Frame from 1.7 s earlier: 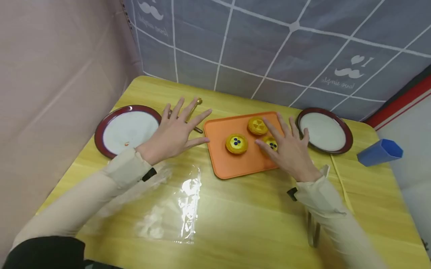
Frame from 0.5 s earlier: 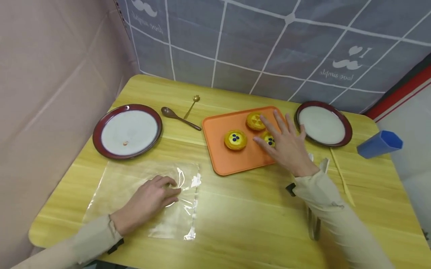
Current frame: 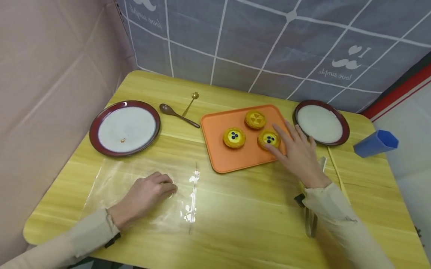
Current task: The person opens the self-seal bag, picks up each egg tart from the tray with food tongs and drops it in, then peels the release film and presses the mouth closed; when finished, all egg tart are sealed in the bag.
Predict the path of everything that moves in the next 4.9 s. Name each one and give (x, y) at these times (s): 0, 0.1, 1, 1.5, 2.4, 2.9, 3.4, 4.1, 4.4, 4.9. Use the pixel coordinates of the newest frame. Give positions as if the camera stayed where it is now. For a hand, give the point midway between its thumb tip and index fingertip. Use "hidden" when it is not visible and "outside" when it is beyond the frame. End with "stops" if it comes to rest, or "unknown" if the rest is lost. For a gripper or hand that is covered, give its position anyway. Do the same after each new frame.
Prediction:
clear self-seal plastic bag: (143, 194) (142, 194) (137, 191) (141, 189) (150, 185) (150, 186) (148, 186) (150, 186) (151, 188) (156, 191)
white paw-shaped food tongs: (313, 194) (313, 194) (315, 193) (323, 188) (306, 165) (299, 163) (300, 163) (293, 167) (265, 182) (233, 196)
egg tart with blueberries: (269, 140) (269, 140) (269, 140) (269, 140) (269, 140) (269, 140) (266, 139) (254, 145) (222, 166) (190, 188)
left hand: (173, 193) (171, 192) (168, 186) (167, 183) (168, 183) (168, 183) (167, 182) (167, 181) (167, 182) (171, 185)
right hand: (271, 136) (278, 145) (316, 203) (331, 198) (311, 176) (302, 169) (302, 171) (299, 177) (272, 187) (238, 198)

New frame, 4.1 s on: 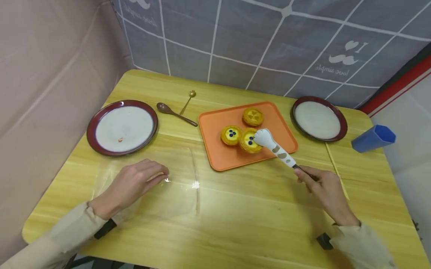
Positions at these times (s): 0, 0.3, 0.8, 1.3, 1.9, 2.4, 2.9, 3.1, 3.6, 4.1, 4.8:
clear self-seal plastic bag: (148, 184) (149, 186) (153, 187) (156, 189) (156, 191) (154, 192) (158, 194) stops
white paw-shaped food tongs: (290, 161) (261, 176) (229, 190) (215, 190) (204, 190) (199, 188) (200, 189) (195, 189) (190, 187) (187, 185) (213, 187)
egg tart with blueberries: (251, 141) (219, 162) (188, 185) (174, 192) (162, 197) (159, 198) (161, 199) (156, 202) hidden hidden (147, 197)
left hand: (165, 178) (166, 179) (169, 182) (173, 184) (175, 186) (178, 187) (179, 187) (181, 188) (185, 190) (180, 186) (173, 179)
right hand: (296, 172) (270, 184) (237, 195) (222, 195) (211, 193) (205, 192) (207, 192) (203, 192) (196, 190) (193, 187) (220, 190)

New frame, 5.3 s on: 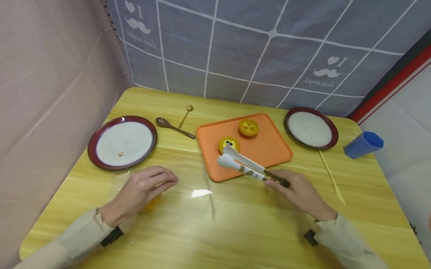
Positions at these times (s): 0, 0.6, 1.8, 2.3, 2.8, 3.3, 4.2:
white paw-shaped food tongs: (259, 173) (266, 157) (270, 159) (284, 167) (263, 184) (236, 188) (214, 194)
egg tart with blueberries: (229, 146) (229, 146) (233, 146) (245, 152) (220, 176) (193, 189) (172, 204)
right hand: (267, 178) (273, 163) (275, 168) (291, 178) (270, 192) (243, 196) (222, 199)

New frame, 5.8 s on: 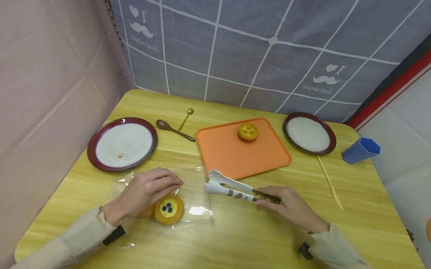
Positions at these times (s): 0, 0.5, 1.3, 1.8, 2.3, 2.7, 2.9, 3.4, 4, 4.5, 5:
white paw-shaped food tongs: (248, 194) (283, 167) (280, 147) (277, 147) (279, 149) (285, 150) (290, 152) (300, 166) (272, 192) (255, 197) (239, 194)
egg tart with yellow fruit pieces: (248, 132) (248, 132) (248, 132) (245, 130) (245, 132) (249, 132) (253, 131) (256, 141) (224, 177) (206, 186) (190, 188)
right hand: (256, 198) (292, 174) (287, 153) (281, 154) (284, 156) (290, 157) (295, 159) (306, 174) (280, 200) (264, 204) (245, 200)

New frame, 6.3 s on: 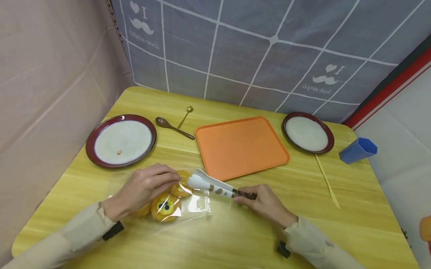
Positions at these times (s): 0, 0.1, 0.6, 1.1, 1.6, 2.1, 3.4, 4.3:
white paw-shaped food tongs: (228, 191) (230, 191) (251, 188) (297, 178) (324, 184) (321, 186) stops
right hand: (235, 198) (237, 196) (257, 193) (300, 188) (327, 194) (321, 198) (210, 219) (197, 219)

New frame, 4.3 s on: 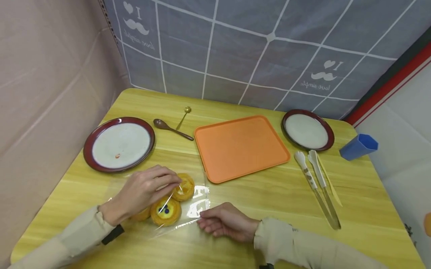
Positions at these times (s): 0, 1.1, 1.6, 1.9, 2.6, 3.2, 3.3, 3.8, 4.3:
clear self-seal plastic bag: (156, 206) (155, 207) (156, 209) (166, 209) (210, 169) (224, 163) (224, 164) (227, 170) (222, 173)
egg tart with blueberries: (140, 211) (140, 211) (141, 208) (155, 210) (207, 180) (220, 185) (220, 186) (216, 193) hidden
egg tart with blueberries: (166, 211) (166, 211) (169, 211) (182, 205) (223, 170) (237, 169) (239, 170) (239, 179) hidden
egg tart with yellow fruit pieces: (182, 188) (182, 188) (179, 184) (182, 177) (196, 165) (211, 173) (211, 174) (215, 182) (213, 186)
left hand: (176, 187) (195, 171) (195, 168) (189, 155) (179, 138) (184, 140) (183, 140) (195, 148) (199, 150)
right hand: (198, 221) (197, 225) (201, 222) (213, 208) (256, 162) (279, 151) (281, 152) (276, 157) (211, 157)

